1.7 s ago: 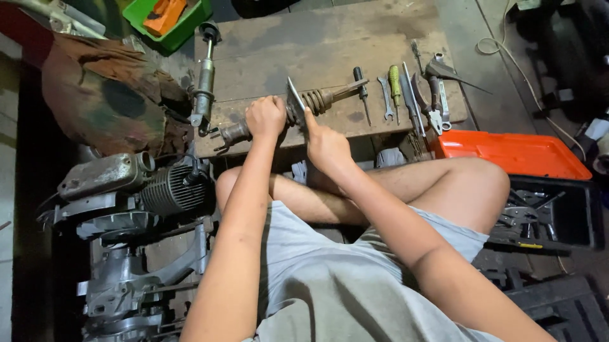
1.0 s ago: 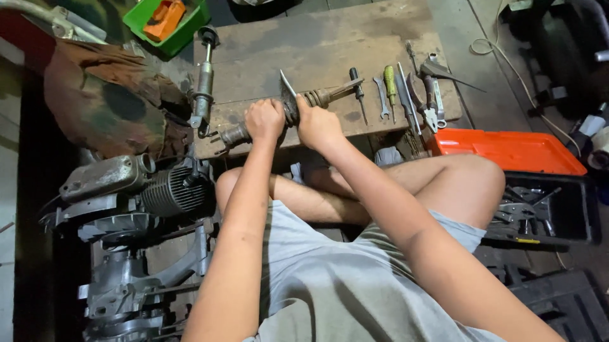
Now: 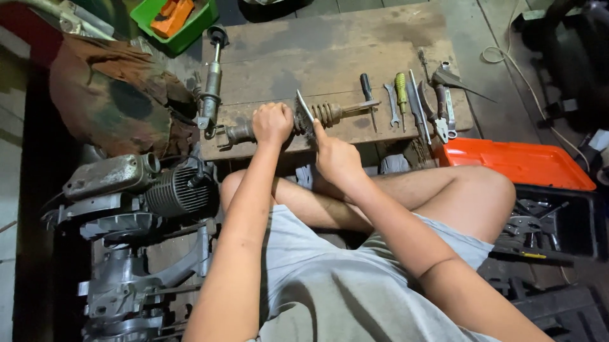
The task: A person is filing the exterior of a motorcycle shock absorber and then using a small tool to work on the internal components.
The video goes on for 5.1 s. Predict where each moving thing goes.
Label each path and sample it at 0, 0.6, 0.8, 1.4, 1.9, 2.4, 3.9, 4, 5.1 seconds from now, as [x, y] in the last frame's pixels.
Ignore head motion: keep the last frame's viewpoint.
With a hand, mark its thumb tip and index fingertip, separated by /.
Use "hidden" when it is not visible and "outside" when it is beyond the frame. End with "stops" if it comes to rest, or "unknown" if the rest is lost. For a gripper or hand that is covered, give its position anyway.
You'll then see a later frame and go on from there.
red-handled wire brush: [311, 122] [313, 124] [312, 115] [410, 96] [395, 97] [393, 103] stops
right hand: [324, 148]/[319, 122] [327, 153]/[322, 125] [323, 139]/[319, 113] [406, 106]/[416, 92] [392, 112]/[401, 105] [445, 90]/[444, 82] [417, 78]/[423, 77] [416, 81]/[421, 80] [389, 116]/[398, 100]

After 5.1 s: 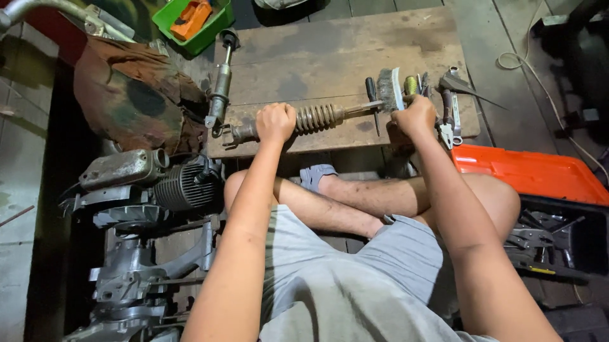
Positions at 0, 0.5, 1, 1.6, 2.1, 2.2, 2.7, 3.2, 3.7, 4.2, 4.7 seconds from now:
red-handled wire brush: [398, 105] [319, 110] [318, 113] [327, 129] [331, 131] [329, 124] [335, 118] [337, 115] [406, 81] [400, 70] [398, 65]
left hand: [287, 105]/[286, 114] [286, 106]/[286, 115] [289, 106]/[286, 115] [289, 106]/[288, 115] [291, 106]/[289, 115] [291, 106]/[289, 114] [290, 105]/[289, 115] [287, 105]/[286, 114] [284, 105]/[281, 112] [285, 96]/[281, 99] [292, 89]/[283, 92]
right hand: [396, 119]/[405, 103] [321, 128]/[324, 102] [323, 132]/[324, 107] [332, 149]/[334, 125] [335, 148]/[337, 124] [333, 139]/[335, 117] [334, 131]/[338, 110] [339, 127]/[338, 109] [399, 90]/[409, 78] [398, 88]/[400, 78] [375, 72]/[388, 72]

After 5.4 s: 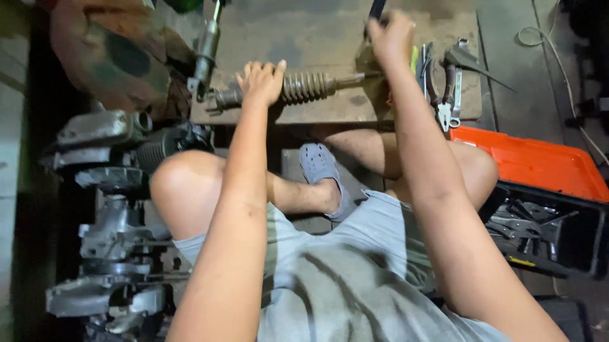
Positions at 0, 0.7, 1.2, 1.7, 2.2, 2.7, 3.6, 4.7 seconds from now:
rusty coil-spring shock absorber: [290, 89] [292, 87] [295, 93] [297, 92] [295, 95] [298, 97] stops
black-handled screwdriver: [374, 19] [309, 41] [307, 86] [296, 95] [293, 98] [286, 61] [293, 55] [301, 48]
left hand: [281, 63]/[270, 69] [278, 65]/[273, 70] [282, 71]/[280, 74] [283, 73]/[283, 75] [283, 75]/[281, 78] [282, 80]/[283, 84] [284, 80]/[283, 83] [295, 78]/[285, 76]
right hand: [371, 20]/[381, 21] [308, 40]/[310, 42] [296, 87]/[301, 85] [289, 91]/[297, 94] [287, 93]/[297, 98] [289, 70]/[297, 74] [290, 67]/[299, 76] [312, 55]/[319, 65]

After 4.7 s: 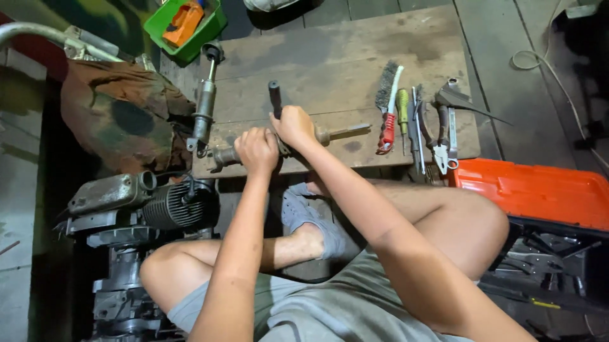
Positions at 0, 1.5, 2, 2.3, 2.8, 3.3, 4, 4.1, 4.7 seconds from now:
rusty coil-spring shock absorber: [289, 145] [294, 141] [294, 139] [293, 144] [296, 145] [304, 143] [333, 72] [343, 71] [264, 134]
black-handled screwdriver: [277, 106] [301, 94] [301, 94] [294, 109] [279, 144] [286, 150] [276, 147] [274, 147] [264, 144]
left hand: [281, 126]/[273, 124] [283, 157]/[256, 141] [282, 158]/[257, 136] [278, 160]/[257, 139] [277, 166]/[260, 141] [272, 164]/[263, 138] [347, 71]/[342, 54] [368, 71]/[361, 44] [234, 149]/[232, 120]
right hand: [294, 103]/[303, 111] [294, 106]/[298, 106] [290, 108]/[296, 112] [285, 120]/[297, 123] [281, 141]/[283, 136] [293, 163]/[288, 137] [349, 91]/[360, 84] [345, 88]/[357, 78] [254, 144]/[254, 120]

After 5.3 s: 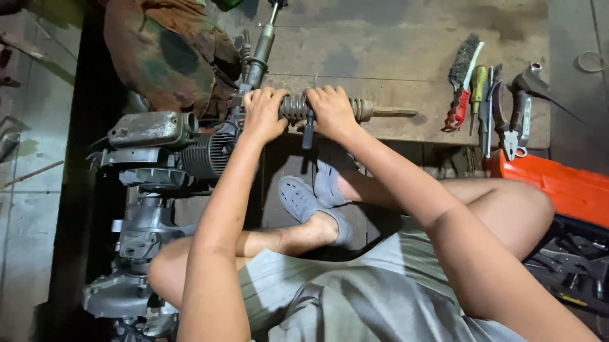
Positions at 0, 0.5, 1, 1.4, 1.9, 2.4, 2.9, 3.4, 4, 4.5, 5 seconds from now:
rusty coil-spring shock absorber: [319, 107] [326, 108] [394, 58] [381, 49] [359, 48] [361, 54] [351, 62] [341, 56] [332, 54] stops
black-handled screwdriver: [310, 118] [370, 115] [410, 69] [490, 96] [431, 76] [427, 83] [419, 88] [406, 88] [402, 77] [392, 79] [394, 80]
left hand: [284, 123]/[285, 94] [284, 125]/[284, 98] [407, 81]/[418, 29] [407, 14]/[405, 35] outside/[385, 26] [388, 28]/[386, 42] [380, 26]/[382, 39] [365, 17]/[369, 34] [351, 15]/[358, 30] stops
right hand: [308, 119]/[308, 95] [376, 119]/[372, 91] [420, 41]/[426, 38] [477, 52]/[476, 16] [405, 54]/[409, 34] [398, 53]/[406, 59] [390, 55]/[398, 61] [373, 53]/[382, 59] [367, 35]/[377, 42] [358, 39]/[368, 43] [361, 42]/[371, 46]

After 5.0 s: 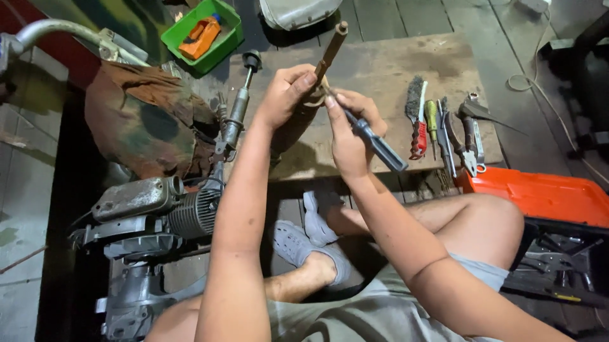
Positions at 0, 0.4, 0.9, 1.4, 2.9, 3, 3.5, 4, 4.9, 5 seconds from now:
rusty coil-spring shock absorber: [304, 105] [297, 108] [293, 109] [279, 107] [285, 98] [285, 98] [282, 100] [280, 102] [337, 112] [344, 112]
black-handled screwdriver: [363, 126] [357, 131] [346, 129] [350, 104] [338, 113] [339, 113] [333, 118] [328, 119] [382, 155] [389, 153]
left hand: [315, 75]/[323, 87] [308, 84]/[311, 89] [304, 86]/[311, 84] [279, 83]/[291, 66] [292, 62]/[298, 60] [292, 62]/[298, 63] [287, 64]/[294, 63] [281, 65]/[291, 64] [347, 92]/[349, 88] [355, 93]/[356, 87]
right hand: [328, 98]/[337, 100] [325, 104]/[334, 106] [316, 107]/[324, 102] [310, 95]/[314, 90] [307, 98]/[313, 100] [307, 97]/[314, 98] [303, 98]/[312, 102] [299, 98]/[307, 100] [355, 119]/[364, 124] [361, 118]/[371, 123]

